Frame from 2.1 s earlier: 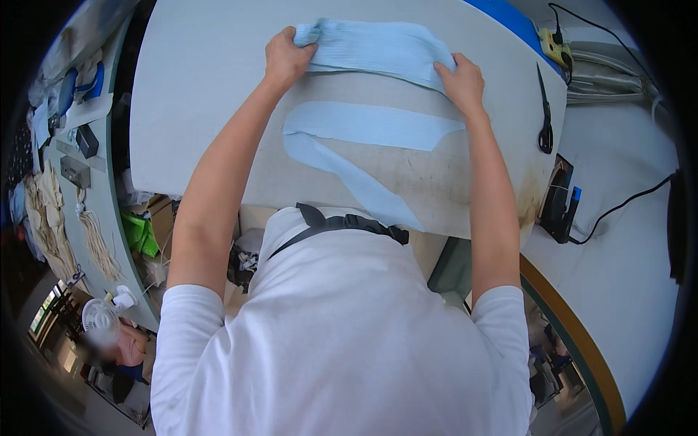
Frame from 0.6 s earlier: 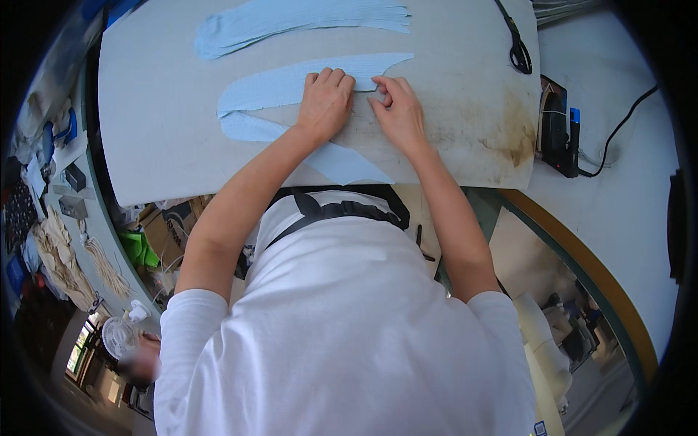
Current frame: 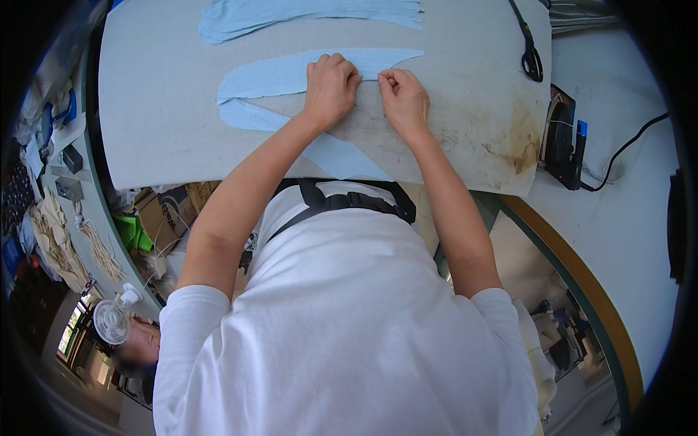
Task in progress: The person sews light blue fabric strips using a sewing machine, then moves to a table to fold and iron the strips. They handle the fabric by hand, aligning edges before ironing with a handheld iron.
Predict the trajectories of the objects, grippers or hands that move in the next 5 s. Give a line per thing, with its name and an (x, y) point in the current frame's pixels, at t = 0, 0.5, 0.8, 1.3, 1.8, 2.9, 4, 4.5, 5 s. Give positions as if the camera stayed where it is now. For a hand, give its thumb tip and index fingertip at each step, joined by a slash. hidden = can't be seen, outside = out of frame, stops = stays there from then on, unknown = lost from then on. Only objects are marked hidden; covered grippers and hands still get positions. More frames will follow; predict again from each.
long light blue fabric strip: (284, 75) (284, 76) (284, 75) (283, 74) (285, 75) (289, 73) (403, 184) hidden hidden
left hand: (356, 78)/(354, 79) (358, 78)/(354, 77) (359, 77)/(354, 77) (364, 75)/(354, 74) (362, 77)/(352, 77) (361, 79)/(349, 79) (336, 360)/(336, 358) (309, 378)/(305, 367) (329, 391)/(330, 380)
right hand: (380, 78)/(383, 78) (380, 78)/(384, 79) (382, 78)/(384, 81) (379, 77)/(383, 78) (385, 198)/(389, 200) (368, 133)/(363, 130) (350, 227)/(350, 227) (341, 271)/(340, 267) (348, 299)/(345, 295)

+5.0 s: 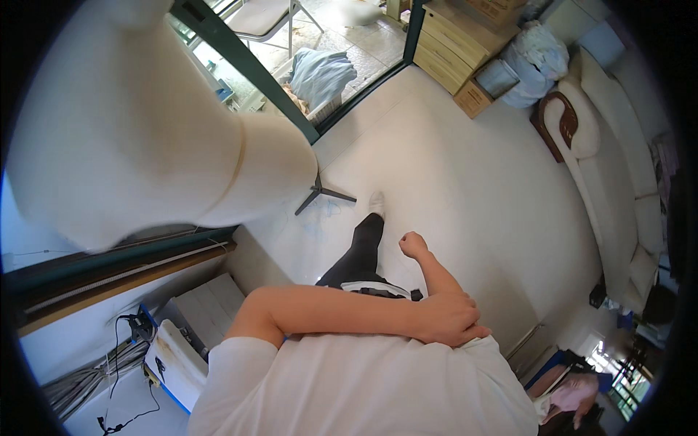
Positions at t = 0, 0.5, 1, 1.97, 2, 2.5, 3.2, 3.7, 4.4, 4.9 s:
beige garment: hidden (280, 96) (280, 96) (276, 114) (277, 116) (244, 44) outside (264, 8) (278, 15) (275, 33)
left hand: (481, 334)/(458, 330) (536, 125)/(511, 139) outside (283, 28)/(281, 33) (284, 31)/(281, 36) (293, 73)/(300, 70) outside/(228, 2) outside/(227, 4) outside/(236, 3) outside/(230, 5)
right hand: (402, 241)/(403, 243) (417, 147)/(417, 152) (389, 86)/(391, 91) (297, 102)/(294, 103) (299, 103)/(297, 105) (275, 34)/(275, 39) outside outside/(246, 1) outside outside

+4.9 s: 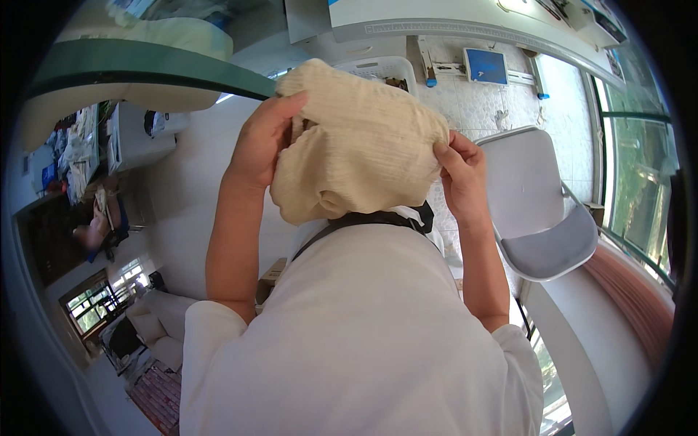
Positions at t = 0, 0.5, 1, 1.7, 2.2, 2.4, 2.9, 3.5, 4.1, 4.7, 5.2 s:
beige garment: (358, 142) (360, 116) (367, 97) (367, 97) hidden hidden hidden hidden hidden hidden hidden
left hand: (294, 93)/(321, 93) (316, 56)/(335, 59) (311, 174)/(311, 175) (210, 169)/(218, 169) (168, 139)/(174, 139) (150, 131)/(155, 131) (144, 78)/(148, 78) (137, 37)/(139, 38) (142, 26)/(141, 29) (157, 1)/outside outside
right hand: (435, 145)/(426, 146) (429, 114)/(419, 117) (317, 150)/(320, 148) (218, 144)/(223, 145) (185, 97)/(190, 98) (195, 84)/(196, 85) (189, 15)/(186, 18) outside outside (179, 11)/(180, 15) outside

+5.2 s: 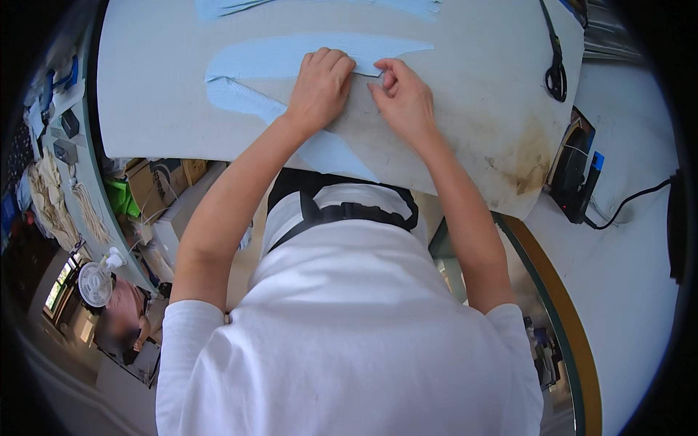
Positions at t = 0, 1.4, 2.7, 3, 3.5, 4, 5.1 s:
long light blue fabric strip: (281, 56) (282, 58) (284, 56) (289, 56) (335, 53) (341, 53) (313, 53)
black iron with blue handle: (575, 167) (575, 167) (459, 142) (433, 115) (429, 116) (429, 114) (403, 105)
left hand: (346, 75)/(352, 67) (362, 68)/(353, 66) (372, 63)/(353, 61) (376, 62)/(362, 59) (331, 71)/(326, 70) (334, 67)/(328, 66) (301, 70)/(297, 68)
right hand: (373, 89)/(378, 74) (382, 72)/(388, 70) (465, 128)/(476, 128) (431, 116)/(453, 113) (431, 123)/(453, 119) (430, 122)/(450, 117) (398, 113)/(424, 106)

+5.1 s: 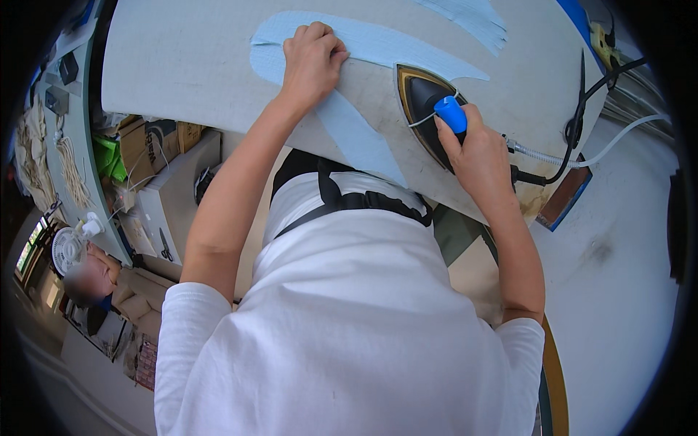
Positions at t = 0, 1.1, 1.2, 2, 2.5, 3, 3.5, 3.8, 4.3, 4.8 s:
long light blue fabric strip: (365, 41) (350, 37) (350, 36) (351, 36) (351, 30) (341, 34) (340, 35) (341, 34) (340, 34) (334, 30)
black iron with blue handle: (436, 113) (407, 102) (407, 102) (409, 104) (383, 90) (382, 92) (381, 92) (383, 94) (364, 88) (344, 79)
left hand: (343, 54)/(339, 51) (319, 52)/(317, 46) (317, 50)/(316, 45) (322, 45)/(316, 44) (320, 43)/(311, 43) (286, 44)/(287, 39) (286, 43)/(284, 41) (286, 41)/(285, 39) (283, 44)/(283, 46) (285, 45)/(285, 49)
right hand: (439, 123)/(460, 121) (411, 111)/(437, 108) (412, 111)/(438, 108) (415, 112)/(440, 110) (389, 100)/(419, 97) (394, 104)/(422, 99) (393, 105)/(422, 99) (396, 106)/(425, 101) (382, 103)/(412, 96) (362, 91)/(391, 83)

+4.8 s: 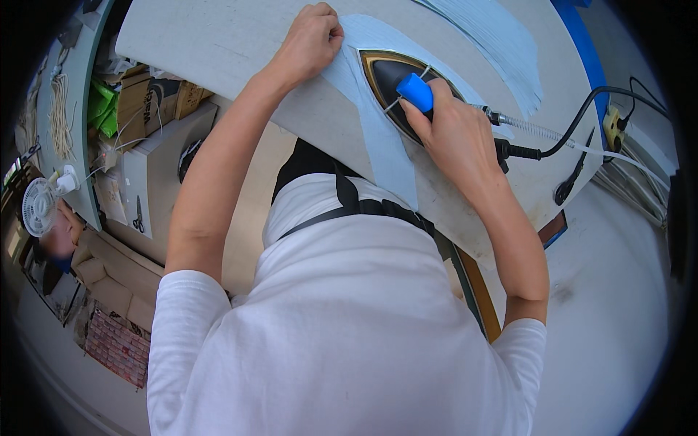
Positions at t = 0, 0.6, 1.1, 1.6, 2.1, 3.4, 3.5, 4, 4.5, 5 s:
long light blue fabric strip: (385, 36) (380, 34) (385, 48) (391, 45) (364, 29) (345, 65) (346, 61) (389, 51) (413, 54) (506, 103)
black iron with blue handle: (406, 93) (413, 93) (508, 212) (505, 206) (409, 77) (390, 51) (400, 60) (526, 227) (550, 227) (550, 227)
left hand: (332, 35)/(331, 38) (314, 22)/(301, 21) (312, 22)/(304, 22) (325, 28)/(332, 21) (325, 54)/(335, 36) (322, 60)/(328, 43) (322, 59)/(328, 44) (322, 28)/(311, 20) (360, 35)/(354, 24) (457, 140)/(471, 106)
right hand: (407, 105)/(433, 106) (407, 99)/(432, 96) (520, 206)/(522, 214) (517, 197)/(515, 211) (409, 91)/(432, 76) (397, 66)/(418, 51) (407, 77)/(428, 63) (539, 211)/(535, 226) (480, 89)/(493, 56) (585, 84)/(544, 61)

